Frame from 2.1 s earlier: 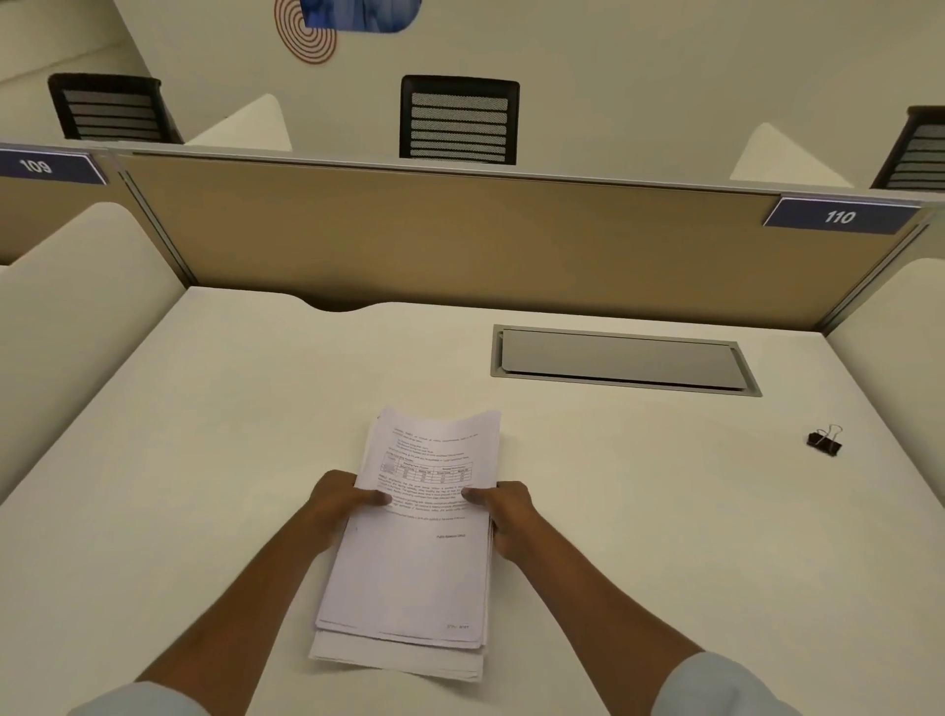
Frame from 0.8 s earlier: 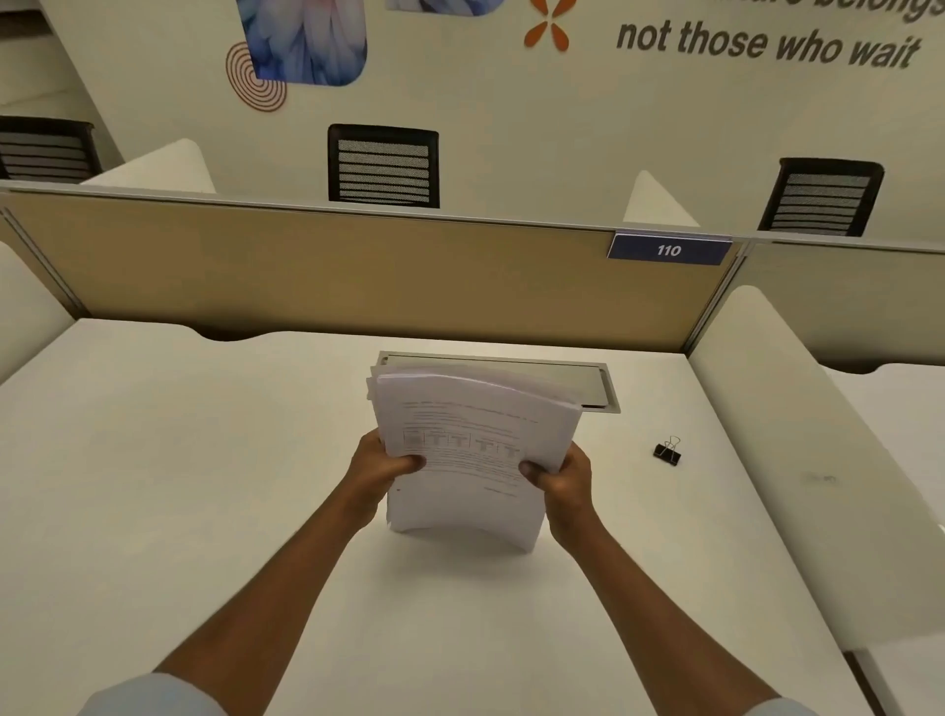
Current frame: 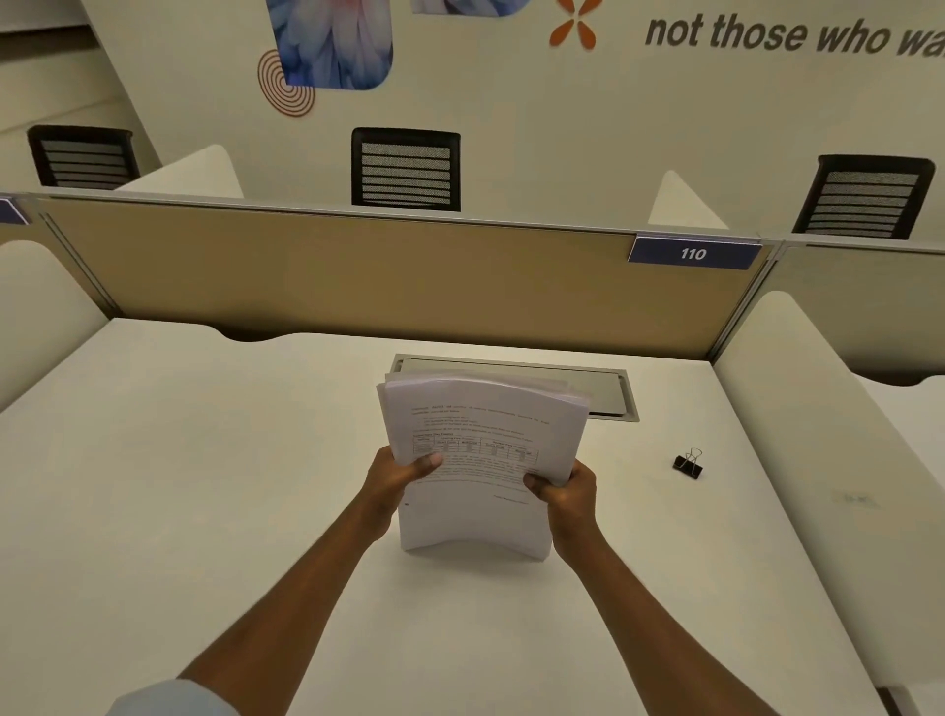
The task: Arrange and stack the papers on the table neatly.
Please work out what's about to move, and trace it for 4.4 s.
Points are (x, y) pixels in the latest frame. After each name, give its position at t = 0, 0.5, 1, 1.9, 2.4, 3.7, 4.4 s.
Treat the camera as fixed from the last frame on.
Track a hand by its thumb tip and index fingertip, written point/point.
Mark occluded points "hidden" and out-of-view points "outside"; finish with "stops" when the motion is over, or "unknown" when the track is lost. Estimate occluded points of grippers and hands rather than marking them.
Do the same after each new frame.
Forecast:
left hand: (450, 458)/(448, 436) (414, 333)/(407, 365) (404, 363)/(398, 351) (457, 451)/(449, 423) (454, 466)/(446, 438) stops
right hand: (521, 481)/(526, 461) (522, 481)/(525, 458) (523, 482)/(525, 457) (524, 489)/(524, 462) (525, 494)/(523, 470) (568, 405)/(565, 380) (557, 396)/(543, 397)

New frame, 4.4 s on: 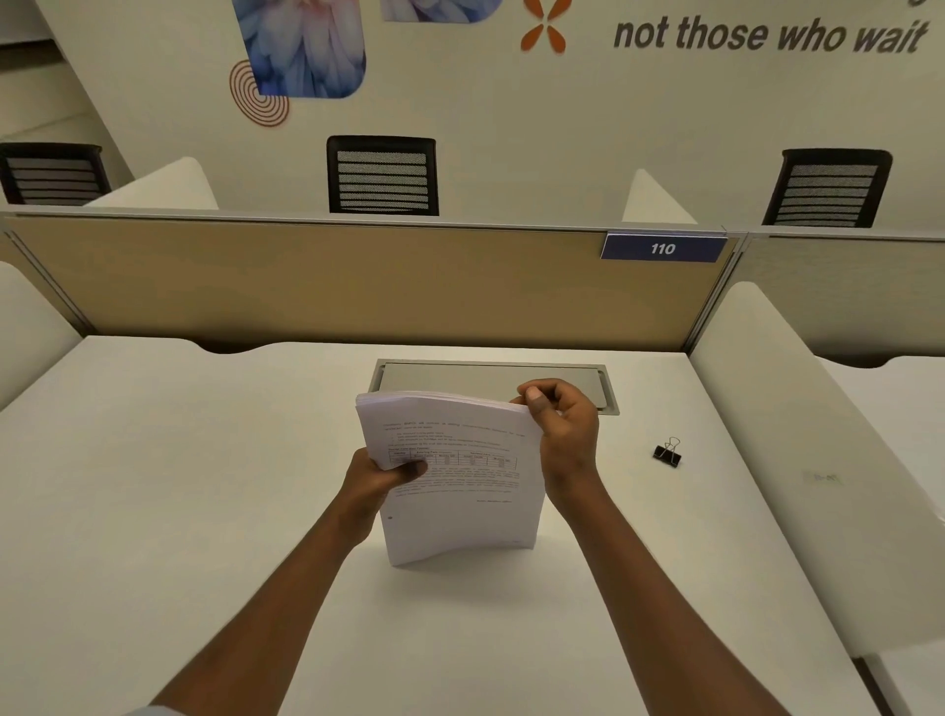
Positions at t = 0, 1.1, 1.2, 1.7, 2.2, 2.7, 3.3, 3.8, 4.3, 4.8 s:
stack of printed white papers: (458, 480) (458, 481) (461, 481) (477, 474) (480, 467) (497, 511) (514, 550) stops
left hand: (430, 469)/(426, 438) (434, 475)/(428, 452) (434, 472)/(428, 450) (447, 465)/(442, 448) (449, 455)/(444, 446) (467, 485)/(466, 473) (487, 513)/(487, 502) (485, 506)/(486, 501) (492, 516)/(489, 503) (493, 516)/(489, 504)
right hand: (530, 390)/(517, 393) (505, 475)/(511, 476) (509, 475)/(512, 475) (523, 478)/(526, 478) (523, 466)/(524, 462) (538, 501)/(537, 482) (549, 543)/(548, 524) (550, 549)/(545, 524) (550, 549)/(545, 522) (614, 457)/(621, 470)

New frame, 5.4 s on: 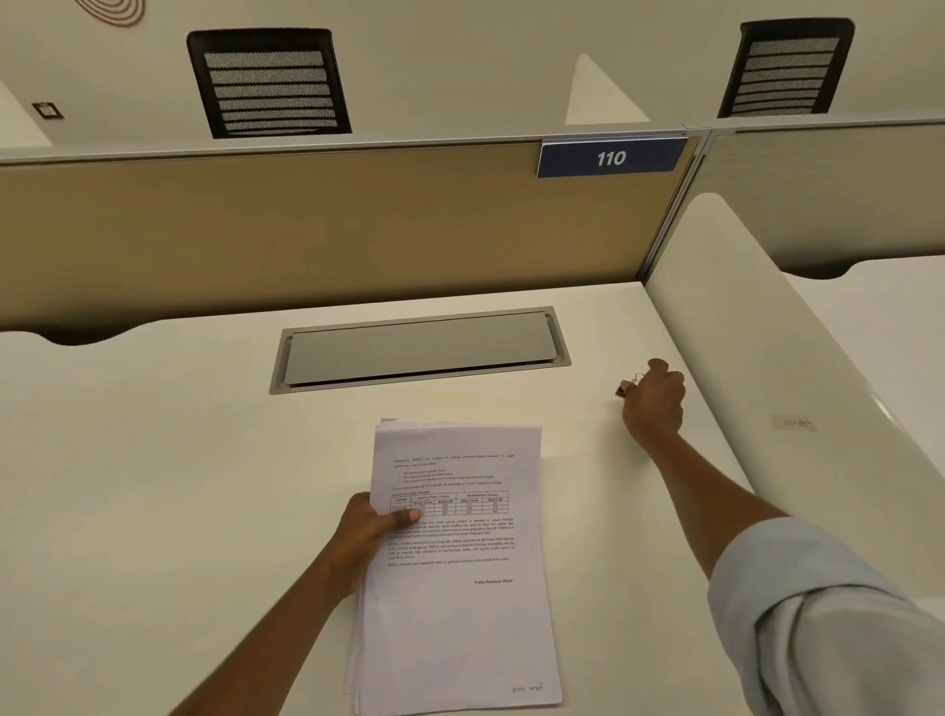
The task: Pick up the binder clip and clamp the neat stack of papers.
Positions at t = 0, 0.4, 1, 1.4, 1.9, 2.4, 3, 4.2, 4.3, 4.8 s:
stack of printed white papers: (458, 558) (457, 558) (455, 561) (447, 564) (440, 567) (438, 574) (439, 581) (427, 605) (428, 602) (418, 599)
black binder clip: (626, 388) (625, 392) (500, 377) (412, 430) (388, 456) (383, 462) (378, 461) (367, 490) (366, 488) (454, 389)
left hand: (426, 518)/(425, 498) (426, 519)/(425, 499) (421, 521)/(420, 501) (412, 527)/(410, 507) (402, 533)/(401, 508) (398, 540)/(398, 510) (397, 551)/(397, 521) (371, 523)/(377, 517) (367, 521)/(374, 518) (345, 518)/(353, 517)
right hand: (632, 388)/(654, 370) (634, 383)/(642, 386) (504, 386)/(507, 346) (410, 446)/(407, 393) (409, 447)/(388, 423) (392, 467)/(390, 448) (390, 455)/(381, 432) (392, 469)/(380, 439) (390, 473)/(378, 440) (486, 386)/(483, 352)

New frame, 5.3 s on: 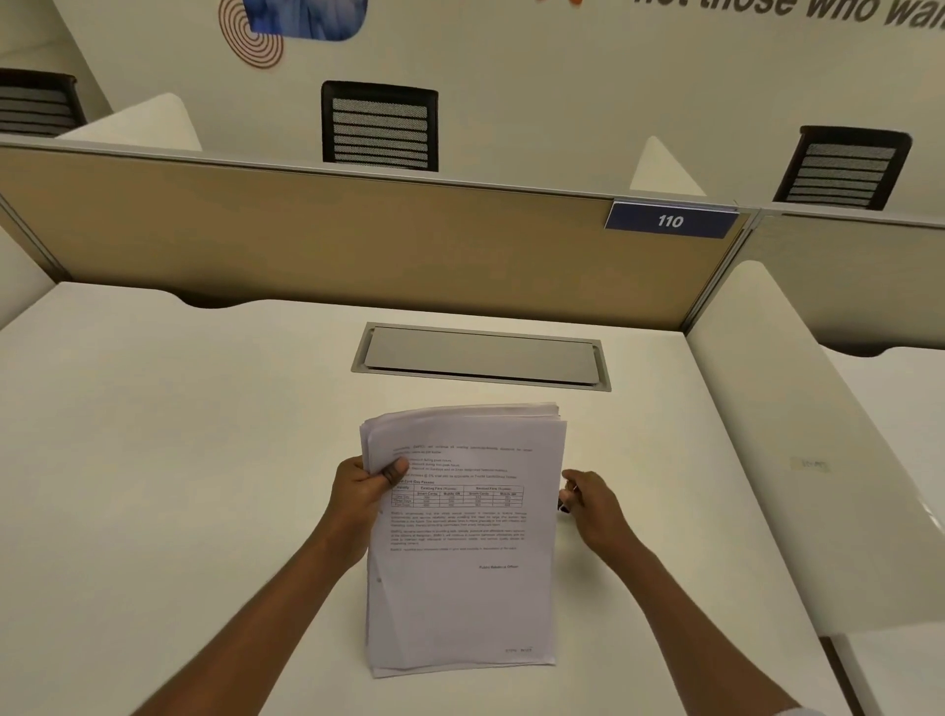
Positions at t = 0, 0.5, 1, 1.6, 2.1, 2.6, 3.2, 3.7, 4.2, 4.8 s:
stack of printed white papers: (464, 536) (464, 536) (465, 533) (455, 472) (451, 469) (450, 459) (452, 459) (462, 469) (448, 463) (457, 481)
black binder clip: (564, 505) (565, 514) hidden hidden hidden (577, 522) (577, 522) (577, 522) (577, 522) (566, 507)
left hand: (407, 462)/(417, 460) (416, 461)/(418, 458) (419, 459)/(418, 455) (403, 421)/(412, 425) (409, 451)/(408, 432) (412, 440)/(409, 425) (409, 412)/(407, 394) (423, 417)/(416, 394) (408, 413)/(405, 391) (417, 425)/(417, 403)
right hand: (570, 493)/(561, 493) (571, 500)/(563, 506) (551, 452)/(527, 459) (510, 453)/(526, 437) (501, 459)/(514, 440) (494, 458)/(502, 441) (502, 448)/(510, 423) (510, 451)/(522, 426) (556, 449)/(561, 446) (578, 504)/(588, 506)

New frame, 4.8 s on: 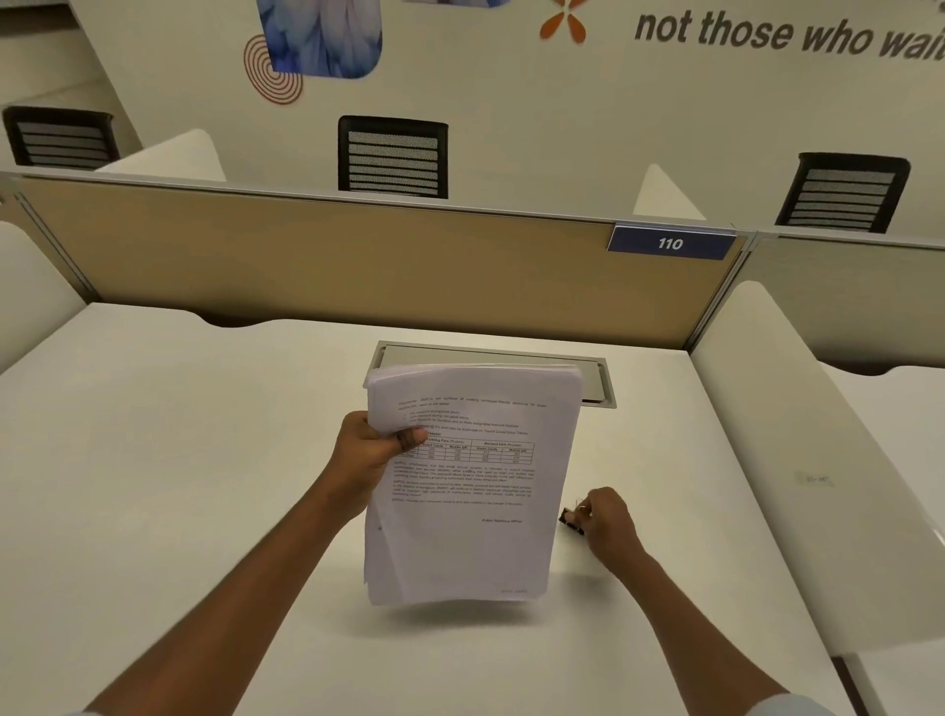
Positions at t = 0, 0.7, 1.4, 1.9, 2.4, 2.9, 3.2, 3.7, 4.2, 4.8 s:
stack of printed white papers: (465, 489) (466, 497) (460, 501) (460, 499) (447, 491) (439, 486) (435, 482) (446, 491) (482, 464) (575, 482)
black binder clip: (571, 520) (464, 361) (418, 375) (421, 377) (416, 382) (407, 387) (405, 392) (412, 393) (403, 352) (532, 361)
left hand: (428, 435)/(428, 414) (429, 440)/(432, 415) (422, 441)/(425, 415) (423, 439)/(424, 413) (420, 436)/(419, 422) (413, 432)/(413, 418) (411, 434)/(416, 414) (422, 435)/(424, 417) (427, 417)/(430, 390) (537, 414)/(534, 407)
right hand: (584, 518)/(593, 520) (474, 382)/(479, 307) (465, 371)/(441, 352) (455, 383)/(448, 366) (446, 392)/(438, 368) (445, 380)/(430, 358) (436, 385)/(422, 354) (410, 408)/(421, 328) (543, 431)/(591, 388) (640, 460)/(637, 448)

